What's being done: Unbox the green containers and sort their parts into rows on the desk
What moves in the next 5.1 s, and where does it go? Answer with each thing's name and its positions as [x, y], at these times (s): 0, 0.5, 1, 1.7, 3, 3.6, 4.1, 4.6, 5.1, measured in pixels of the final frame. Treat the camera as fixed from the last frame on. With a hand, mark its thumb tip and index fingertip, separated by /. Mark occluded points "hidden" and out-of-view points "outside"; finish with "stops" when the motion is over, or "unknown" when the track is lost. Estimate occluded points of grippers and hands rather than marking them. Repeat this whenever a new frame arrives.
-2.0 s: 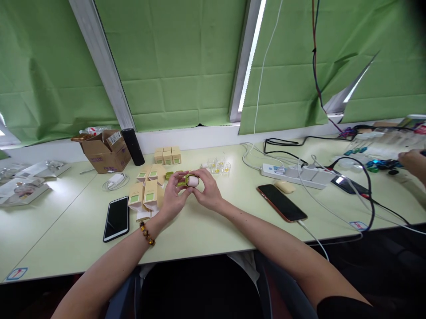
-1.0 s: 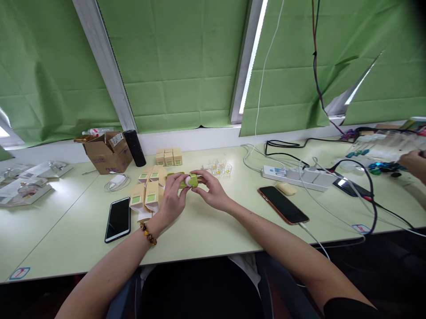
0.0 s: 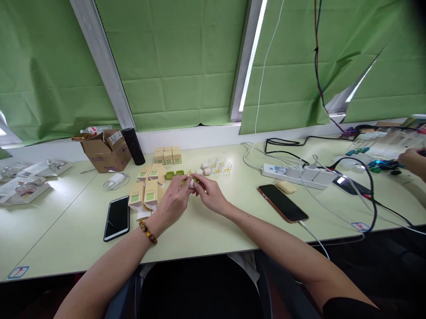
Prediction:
green hinged container: [195, 180] hidden hidden [192, 178] [178, 186] stops
small white rounded insert: [192, 183] [194, 185] [195, 184] [189, 181] [178, 175] [186, 177] [194, 181] [192, 178] [196, 161]
left hand: [190, 189]/[195, 176] [190, 189]/[197, 178] [190, 188]/[196, 178] [187, 185]/[190, 175] [177, 174]/[177, 172] [183, 178]/[184, 173] [190, 183]/[197, 180] [188, 179]/[199, 183] [206, 197]/[203, 208]
right hand: [194, 183]/[188, 176] [195, 185]/[187, 176] [195, 184]/[186, 175] [192, 185]/[186, 174] [195, 196]/[191, 196] [188, 187]/[192, 176] [190, 185]/[192, 176] [194, 180]/[192, 172] [198, 165]/[195, 161]

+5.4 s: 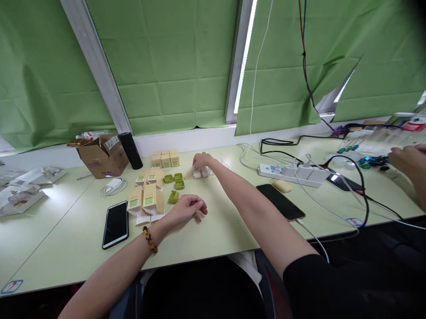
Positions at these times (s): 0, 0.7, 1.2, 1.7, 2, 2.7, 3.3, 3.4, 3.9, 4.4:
green hinged container: [176, 191] [176, 191] [176, 191] [175, 197] [186, 182] [194, 187] [199, 182] [198, 183] [194, 186] [192, 187]
left hand: [208, 202]/[204, 211] [208, 203]/[205, 208] [178, 176]/[176, 186] [167, 176]/[163, 175] [175, 178]/[171, 176] [192, 190]/[191, 179] [184, 186]/[184, 180] [186, 187]/[185, 182] [188, 189]/[188, 184] [187, 188]/[187, 188]
right hand: [196, 171]/[194, 167] [197, 165]/[193, 163] [189, 200]/[190, 198] [175, 204]/[174, 193] [189, 191]/[189, 178] [192, 192]/[191, 180] [203, 178]/[191, 183] [203, 179]/[190, 184] [193, 195]/[190, 180] [191, 197]/[189, 181]

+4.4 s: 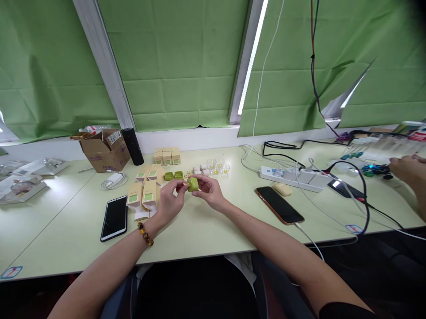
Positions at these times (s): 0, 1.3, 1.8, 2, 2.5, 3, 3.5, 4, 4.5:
green hinged container: [193, 183] [190, 183] [185, 183] [188, 185] [191, 190] [185, 189] [186, 190] [185, 188] [185, 175]
small gold ring: [186, 184] hidden [189, 182] [190, 182] [192, 184] [192, 170] [185, 171] [187, 169] hidden
left hand: [187, 186]/[187, 185] [191, 189]/[190, 176] [191, 189]/[186, 177] [192, 191]/[189, 180] [192, 193]/[193, 186] [187, 195]/[187, 187] [188, 196]/[190, 191] [187, 194]/[189, 186] [186, 183]/[183, 170]
right hand: [191, 194]/[190, 178] [194, 188]/[189, 177] [198, 180]/[194, 182] [193, 183]/[191, 185] [189, 186]/[191, 188] [193, 168]/[192, 170] [187, 170]/[186, 170] [191, 166]/[189, 168] [197, 193]/[195, 191]

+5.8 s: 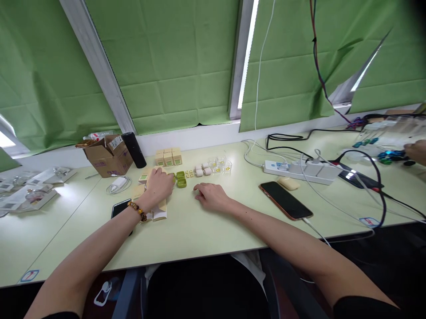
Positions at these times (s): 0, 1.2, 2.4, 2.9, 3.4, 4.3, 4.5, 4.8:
left hand: [173, 183]/[170, 183] [167, 182]/[169, 187] [167, 179]/[169, 183] [167, 178]/[168, 182] [167, 177]/[169, 181] [165, 164]/[167, 165] [164, 159]/[165, 154] [171, 160]/[174, 153]
right hand: [199, 196]/[195, 191] [180, 195]/[183, 191] [180, 193]/[183, 189] [180, 192]/[182, 188] [181, 194]/[183, 190] [196, 197]/[195, 193] [208, 190]/[206, 188] [213, 186]/[212, 185]

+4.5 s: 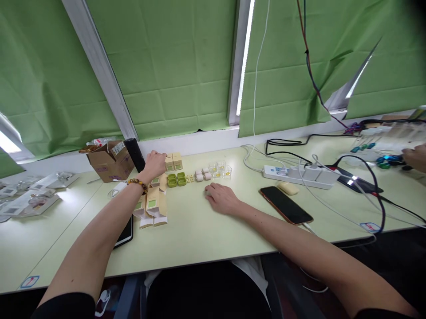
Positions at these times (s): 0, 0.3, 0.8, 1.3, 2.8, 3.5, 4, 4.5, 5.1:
small tan carton with green label: [178, 163] [178, 163] [178, 163] [180, 161] [190, 192] [196, 196] [192, 198] stops
left hand: [164, 164]/[166, 159] [172, 165]/[174, 158] [175, 168]/[178, 163] [179, 163]/[178, 158] [190, 196]/[188, 185] [193, 204]/[190, 191] [194, 205]/[187, 190] [196, 206]/[188, 198] [192, 207]/[194, 201]
right hand: [208, 195]/[207, 193] [213, 191]/[212, 189] [212, 192]/[210, 189] [211, 192]/[210, 189] [195, 198]/[198, 176] [198, 195]/[197, 187] [202, 194]/[196, 185] [194, 196]/[186, 177] [197, 200]/[184, 179]

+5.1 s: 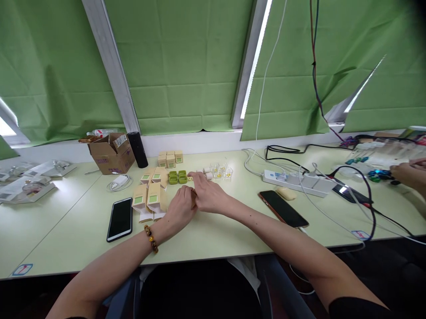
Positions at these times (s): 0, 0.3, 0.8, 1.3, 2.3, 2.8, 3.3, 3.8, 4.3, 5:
small tan carton with green label: [194, 194] [194, 193] [194, 192] [195, 191] [193, 190] [191, 190] [193, 189] [190, 186] [186, 178] [189, 178]
green container in clear wrapper: hidden hidden hidden hidden [194, 190] [192, 190] [196, 191] [203, 184] [209, 188] [209, 194]
left hand: [193, 204]/[196, 199] [195, 201]/[193, 194] [193, 202]/[190, 192] [191, 199]/[193, 187] [192, 200]/[189, 180] [191, 199]/[188, 179] [192, 201]/[197, 183] [187, 197]/[189, 178] [180, 187]/[180, 171] [184, 182]/[185, 176]
right hand: [199, 198]/[187, 176] [200, 193]/[195, 174] [203, 179]/[203, 168] [210, 177]/[205, 173] [201, 188]/[197, 188] [194, 198]/[193, 187] [198, 192]/[199, 194] [205, 179]/[210, 181] [210, 183]/[211, 184] [202, 184]/[199, 178]

